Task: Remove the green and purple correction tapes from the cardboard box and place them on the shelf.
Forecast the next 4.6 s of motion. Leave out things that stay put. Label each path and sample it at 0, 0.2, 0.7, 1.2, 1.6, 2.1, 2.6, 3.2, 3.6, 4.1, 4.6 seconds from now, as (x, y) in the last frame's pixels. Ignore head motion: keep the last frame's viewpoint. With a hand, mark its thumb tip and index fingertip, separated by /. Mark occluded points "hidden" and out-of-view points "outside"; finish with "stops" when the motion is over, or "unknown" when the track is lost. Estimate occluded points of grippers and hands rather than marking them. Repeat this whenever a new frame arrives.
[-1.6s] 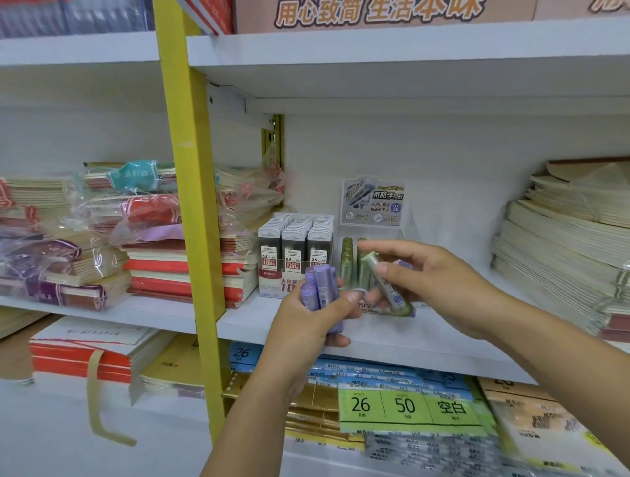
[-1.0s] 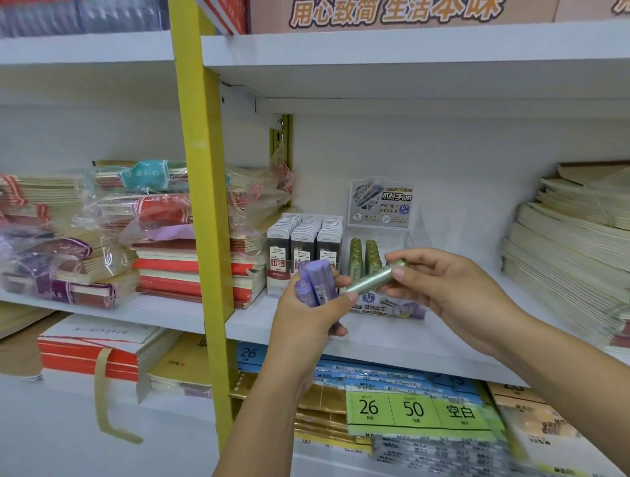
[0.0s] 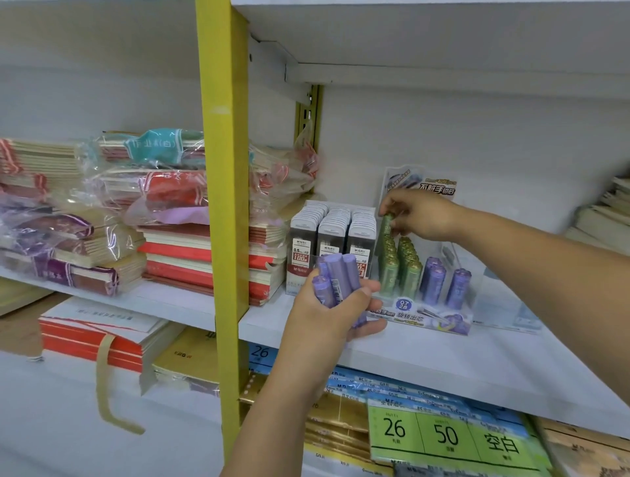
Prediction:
purple correction tape: (353, 282) (354, 283) (355, 283) (403, 294) (453, 305) (448, 307) (433, 285) (457, 262) (455, 271) hidden hidden
purple correction tape: hidden hidden hidden hidden (375, 296) (370, 289) (367, 285) (381, 293) (383, 294) (406, 301) (425, 294)
purple correction tape: hidden hidden hidden hidden hidden hidden hidden (364, 281) (365, 282) (382, 297) (378, 298)
purple correction tape: (324, 294) (324, 294) (326, 295) (361, 307) (357, 305) (349, 302) (348, 298) (364, 305) (361, 306) (367, 309) (360, 309)
left hand: (365, 290)/(364, 279) (367, 289)/(363, 277) (366, 289)/(364, 275) (422, 308)/(421, 287) (420, 307)/(397, 297) (414, 298)/(402, 281) (403, 294)/(391, 293) (413, 302)/(394, 291) (410, 304)/(395, 295) (424, 315)/(409, 309) (414, 318)/(405, 303)
right hand: (394, 223)/(381, 217) (396, 224)/(382, 218) (395, 221)/(378, 222) (410, 283)/(397, 265) (450, 283)/(423, 266) (444, 315)/(429, 288) (469, 273)/(447, 257) (447, 254)/(458, 240) (446, 263)/(456, 260) (408, 280)/(395, 267) (440, 284)/(427, 257)

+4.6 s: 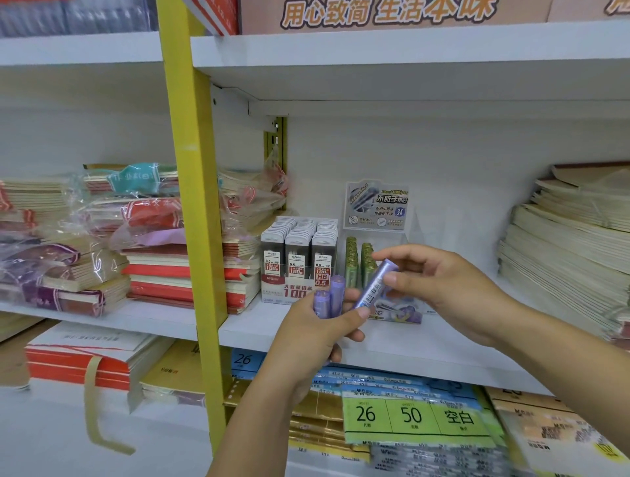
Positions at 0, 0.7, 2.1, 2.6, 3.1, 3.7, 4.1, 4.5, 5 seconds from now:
purple correction tape: (374, 288) (377, 282) (387, 254) (386, 254) (385, 255) (386, 264) (386, 262) stops
purple correction tape: (337, 296) (321, 286) (334, 288) (335, 288) (336, 289) (334, 286) (355, 296) (375, 284) (413, 235)
purple correction tape: (322, 307) (307, 298) (315, 303) (315, 304) (316, 304) (314, 302) (331, 306) (327, 304) (344, 293)
left hand: (366, 309)/(360, 298) (348, 294)/(349, 286) (342, 291)/(339, 291) (341, 293)/(338, 293) (342, 293)/(339, 295) (341, 290)/(340, 288) (366, 297)/(367, 288) (368, 302)/(362, 288) (356, 286)/(358, 282)
right hand: (384, 278)/(372, 257) (397, 282)/(384, 263) (391, 248)/(388, 239) (390, 248)/(385, 239) (388, 249)/(386, 239) (389, 257)/(382, 257) (360, 278)/(348, 273) (397, 272)/(382, 253) (415, 220)/(411, 211)

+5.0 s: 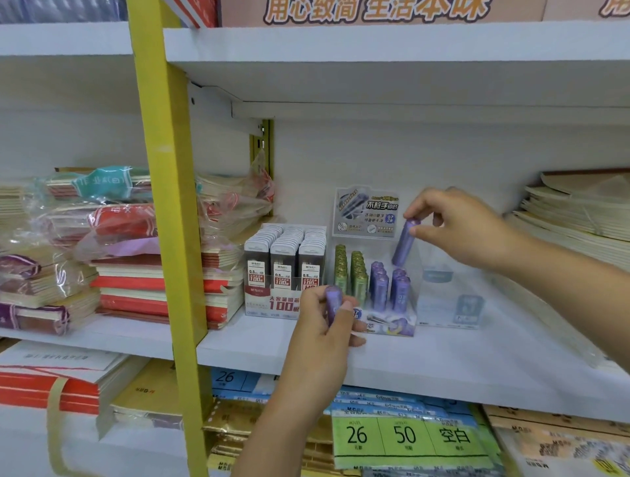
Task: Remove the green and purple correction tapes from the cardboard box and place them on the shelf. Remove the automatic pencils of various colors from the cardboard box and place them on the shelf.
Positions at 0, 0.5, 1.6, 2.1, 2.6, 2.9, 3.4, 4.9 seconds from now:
purple correction tape: (405, 243) (397, 264) hidden (396, 269) (396, 269) (396, 269) hidden hidden
purple correction tape: (334, 306) (328, 295) (367, 285) (378, 251) (374, 259) (375, 263) hidden hidden
left hand: (346, 298)/(348, 294) (336, 287)/(339, 270) (361, 306)/(361, 292) (366, 318)/(364, 291) (364, 320)/(366, 291) (366, 323)/(367, 292) outside outside
right hand: (407, 228)/(403, 218) (394, 255)/(392, 248) (374, 267)/(366, 254) (380, 238)/(372, 231) (373, 251)/(369, 242) (377, 253)/(371, 256) outside outside

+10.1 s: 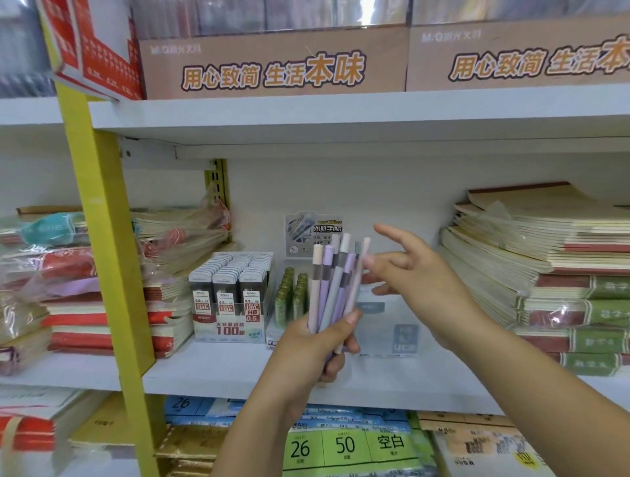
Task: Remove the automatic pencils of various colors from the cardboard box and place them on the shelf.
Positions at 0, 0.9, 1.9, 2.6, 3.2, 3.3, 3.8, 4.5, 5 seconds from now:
pink automatic pencil: (355, 283) (388, 344) (364, 261) (366, 263) (366, 268) stops
purple automatic pencil: (343, 293) (314, 280) (319, 287) (322, 290) (324, 291) (325, 291) (332, 288) (370, 260) (370, 264)
purple automatic pencil: (325, 285) (307, 282) (310, 291) (312, 294) (315, 296) (316, 296) (321, 294) stops
pale gray automatic pencil: (335, 281) (302, 273) (305, 283) (307, 285) (310, 287) (310, 287) (316, 284) (304, 283) (306, 283)
bunch of pastel automatic pencils: (321, 293) (292, 286) (295, 293) stops
left hand: (359, 313)/(355, 321) (319, 302)/(321, 302) (321, 304)/(328, 323) (322, 306)/(329, 325) (325, 307)/(332, 326) (324, 308)/(334, 324) (332, 310)/(338, 308) (322, 305)/(334, 309) (324, 309)/(332, 315)
right hand: (362, 255)/(369, 223) (359, 343)/(349, 324) (366, 250)/(362, 231) (367, 249)/(368, 232) (372, 255)/(367, 240) (373, 251)/(367, 235) (337, 272)/(334, 251) (375, 243)/(372, 232) (376, 246)/(373, 234)

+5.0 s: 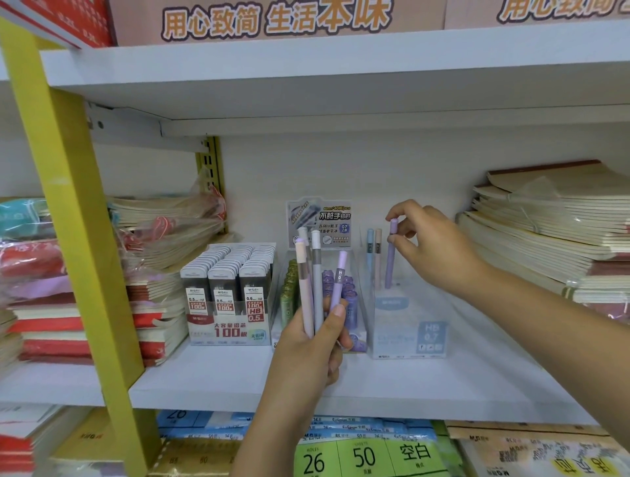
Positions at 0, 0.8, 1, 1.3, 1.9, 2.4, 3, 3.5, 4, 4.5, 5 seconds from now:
purple automatic pencil: (391, 254) (387, 259) (386, 260) (379, 264) stops
purple automatic pencil: (337, 288) (335, 290) (333, 291) (336, 289) (400, 225) (390, 258) (389, 262) (384, 267) stops
pale gray automatic pencil: (317, 277) (318, 279) (316, 279) (319, 278) (319, 284) (340, 285) (340, 284) (343, 280) (396, 230) (401, 250) (397, 255)
left hand: (340, 307)/(347, 313) (337, 303)/(347, 308) (337, 303)/(349, 305) (339, 303)/(351, 300) (345, 312)/(343, 316) (334, 301)/(343, 318) (333, 301)/(344, 316) (337, 298)/(354, 311) (332, 300)/(357, 312) stops
right hand: (393, 234)/(389, 220) (397, 232)/(391, 221) (398, 233)/(391, 223) (353, 242)/(347, 234) (418, 191)/(425, 170) (392, 236)/(393, 225) (392, 232)/(393, 228) (373, 236)/(361, 228) (417, 198)/(424, 176) (403, 228)/(401, 212) (395, 234)/(398, 220)

